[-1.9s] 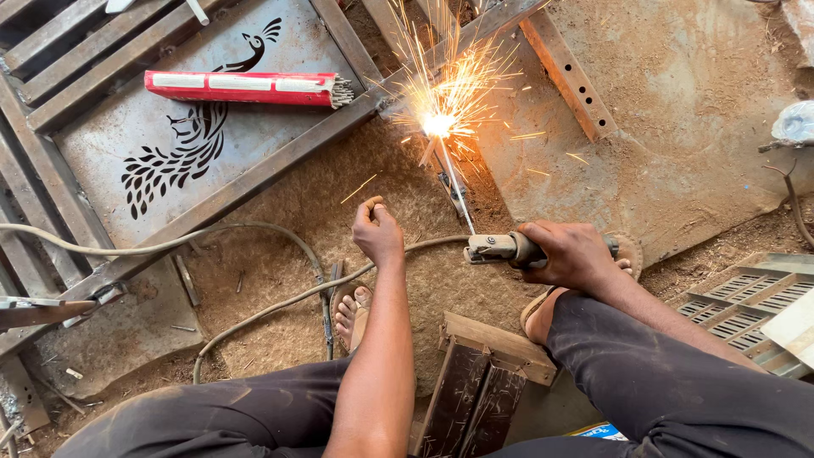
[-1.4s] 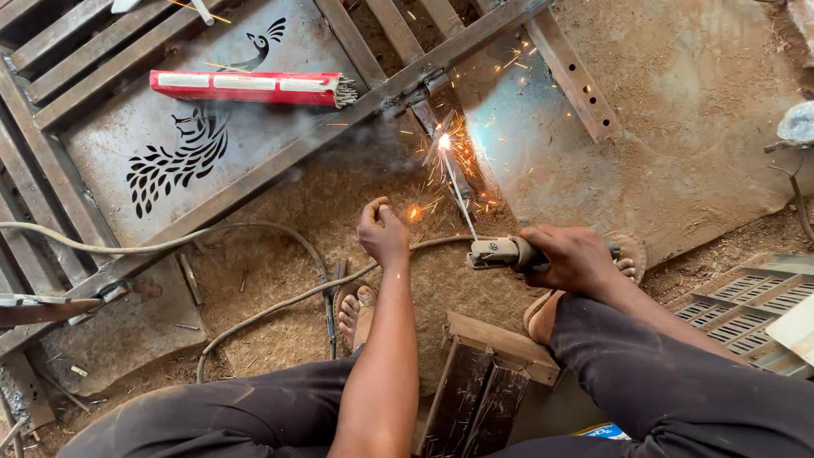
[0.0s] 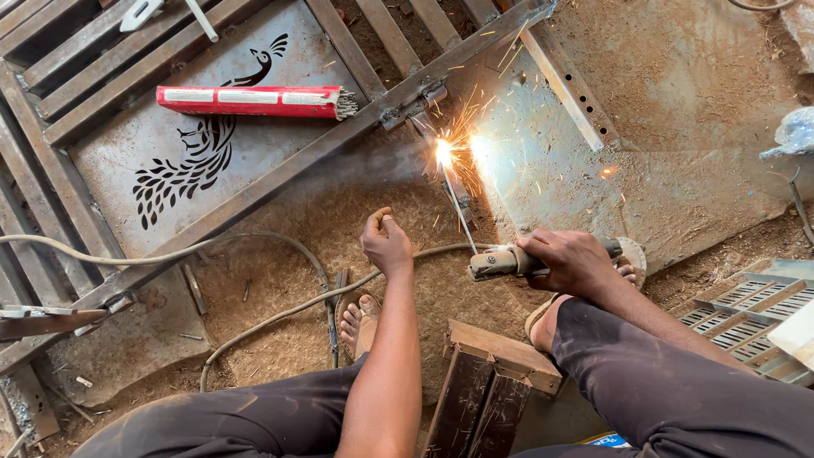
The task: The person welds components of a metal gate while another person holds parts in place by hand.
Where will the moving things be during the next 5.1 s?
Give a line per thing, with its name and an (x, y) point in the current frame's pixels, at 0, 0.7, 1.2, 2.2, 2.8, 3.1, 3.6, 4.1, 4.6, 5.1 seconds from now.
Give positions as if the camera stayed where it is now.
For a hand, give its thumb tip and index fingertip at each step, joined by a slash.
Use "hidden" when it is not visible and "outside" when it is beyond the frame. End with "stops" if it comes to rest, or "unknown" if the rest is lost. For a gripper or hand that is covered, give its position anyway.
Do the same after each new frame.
welding electrode holder with electrode: (511, 261) (516, 261) (517, 259) (517, 260) (517, 255) (517, 255) (519, 252) (531, 264) (341, 252) (361, 221)
left hand: (387, 217)/(388, 211) (383, 217)/(385, 212) (378, 214)/(383, 211) (380, 212)/(381, 210) (382, 211)/(383, 207) (381, 210)/(383, 207) (379, 211)/(381, 204) (308, 220)/(309, 206) (315, 265)/(330, 253) (368, 238)/(389, 230)
right hand: (527, 282)/(521, 242) (536, 275)/(527, 244) (537, 274)/(524, 239) (534, 275)/(526, 243) (533, 273)/(524, 236) (533, 272)/(528, 235) (532, 274)/(531, 236) (534, 308)/(527, 251) (349, 284)/(357, 247) (330, 251)/(335, 219)

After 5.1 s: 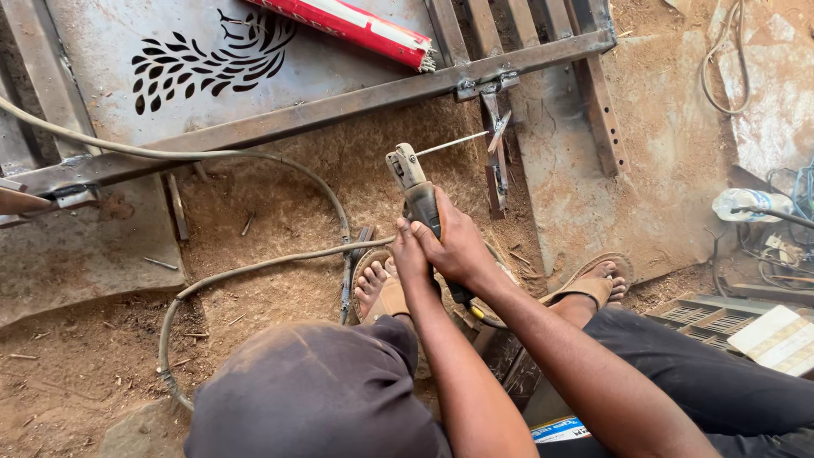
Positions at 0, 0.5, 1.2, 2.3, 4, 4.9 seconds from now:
welding electrode holder with electrode: (420, 200) (432, 199) (438, 194) (433, 197) hidden (705, 258)
left hand: (395, 221)/(418, 217) (411, 219)/(434, 219) (420, 212)/(440, 219) (414, 219)/(435, 222) (337, 265)/(318, 265) (378, 184)/(376, 182)
right hand: (413, 225)/(422, 190) (428, 226)/(437, 195) (433, 222)/(447, 187) (428, 222)/(443, 193) unknown

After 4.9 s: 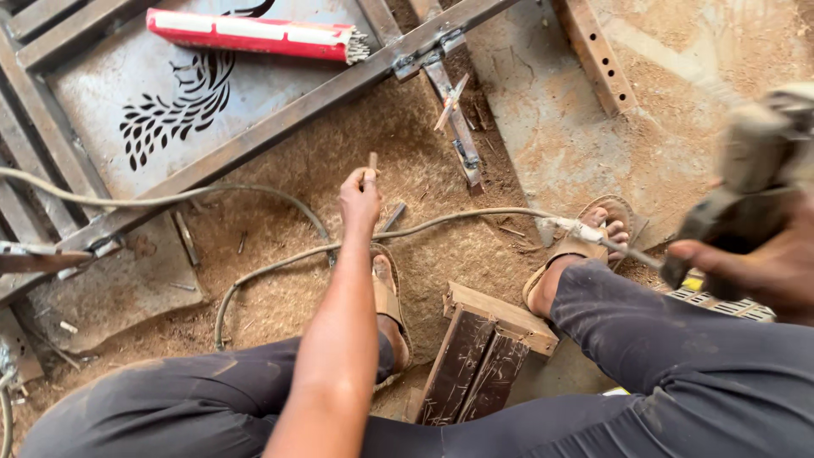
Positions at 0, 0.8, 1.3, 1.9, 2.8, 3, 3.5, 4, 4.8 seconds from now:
welding electrode holder with electrode: (744, 191) (616, 185) (608, 181) (592, 179) (550, 174) (552, 171) (548, 144) (541, 139) (541, 128)
short thin metal rod: (373, 165) (455, 158) (461, 146) (462, 151) (461, 144) (461, 145) (460, 149) (459, 153) (460, 159)
left hand: (373, 176)/(375, 173) (445, 187)/(449, 191) (441, 161)/(440, 168) (449, 172)/(447, 179) (451, 164)/(448, 173) (453, 158)/(451, 168) (454, 160)/(449, 165) (462, 157)/(451, 171) (464, 163)/(458, 172)
right hand: (674, 263)/(703, 225) (589, 232)/(615, 183) (581, 222)/(608, 181) (569, 221)/(593, 166) (531, 221)/(555, 150) (531, 220)/(557, 145) (534, 198)/(558, 119) (532, 193)/(557, 115) (531, 183)/(552, 115)

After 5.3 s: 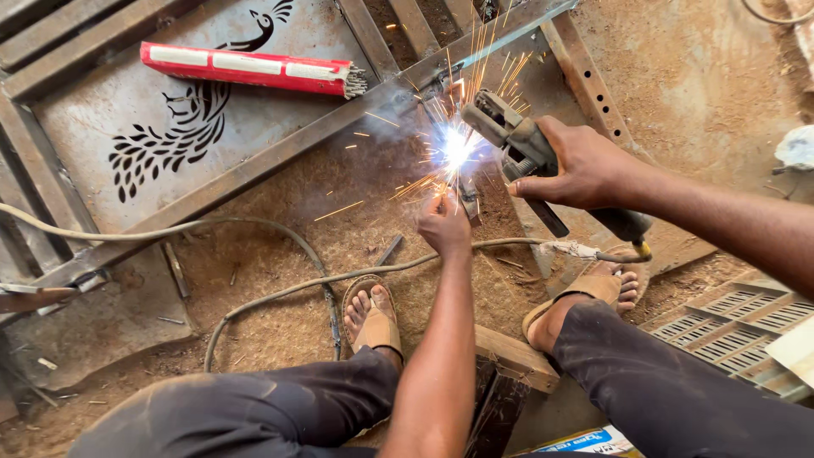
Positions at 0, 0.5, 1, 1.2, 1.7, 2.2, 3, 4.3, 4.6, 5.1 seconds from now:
welding electrode holder with electrode: (521, 144) (507, 138) (501, 115) (499, 115) (502, 110) (498, 107) (497, 102) (517, 105) stops
left hand: (449, 193)/(451, 194) (463, 198)/(456, 188) (468, 203)/(460, 193) (469, 205)/(459, 188) (470, 203)/(458, 184) (471, 202)/(459, 185) (472, 201)/(460, 181) (459, 192)/(444, 185) stops
right hand: (516, 193)/(540, 146) (498, 181)/(524, 136) (490, 157)/(520, 122) (486, 155)/(516, 123) (487, 151)/(521, 115) (484, 147)/(516, 114) (484, 139)/(516, 114) (504, 142)/(535, 116) stops

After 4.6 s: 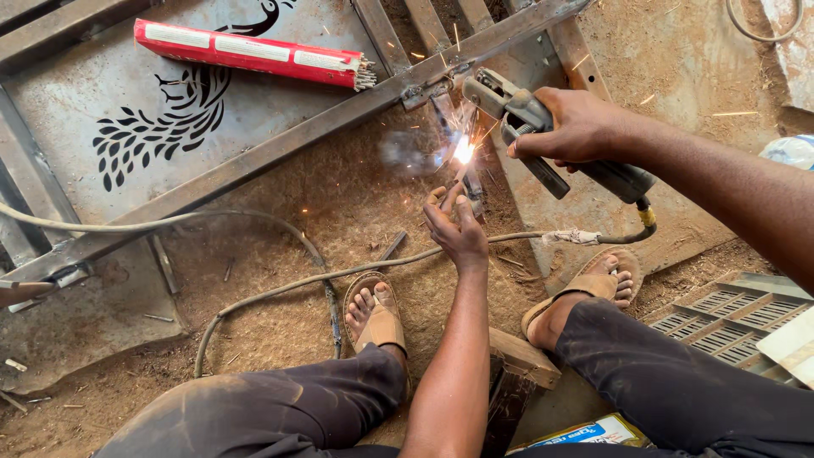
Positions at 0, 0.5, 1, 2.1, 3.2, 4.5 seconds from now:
welding electrode holder with electrode: (525, 116) (526, 116) (527, 117) (523, 119) (535, 118) (510, 203)
short thin metal rod: (455, 179) (454, 182) (455, 183) (452, 183) (477, 145) hidden
left hand: (460, 198)/(444, 190) (461, 199)/(446, 190) (463, 198)/(445, 190) (459, 201)/(442, 193) (470, 175)/(476, 169) (509, 201)/(484, 212)
right hand: (513, 153)/(539, 126) (514, 152)/(538, 127) (514, 153)/(535, 125) (510, 157)/(532, 127) (515, 150)/(540, 119) (487, 198)/(476, 197)

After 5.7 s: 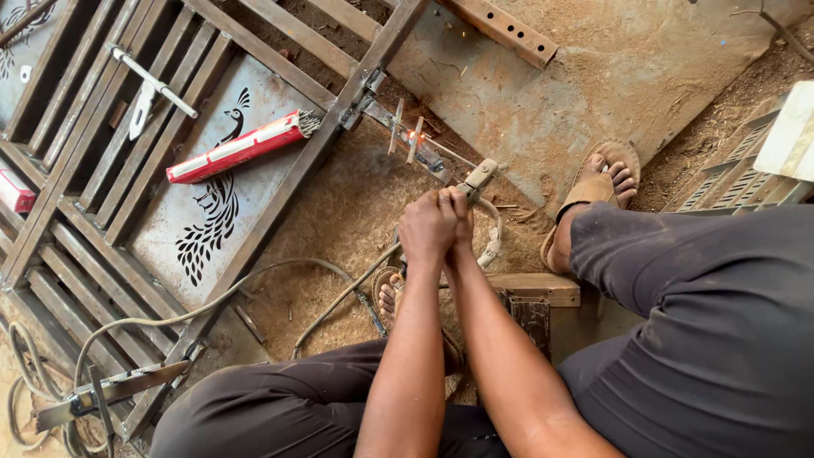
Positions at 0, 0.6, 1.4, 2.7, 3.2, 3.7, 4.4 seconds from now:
left hand: (445, 190)/(444, 203) (434, 190)/(432, 205) (431, 191)/(428, 202) (432, 191)/(431, 205) (433, 189)/(432, 203) (430, 194)/(429, 206) (428, 194)/(426, 206)
right hand: (459, 189)/(445, 196) (448, 188)/(439, 195) stops

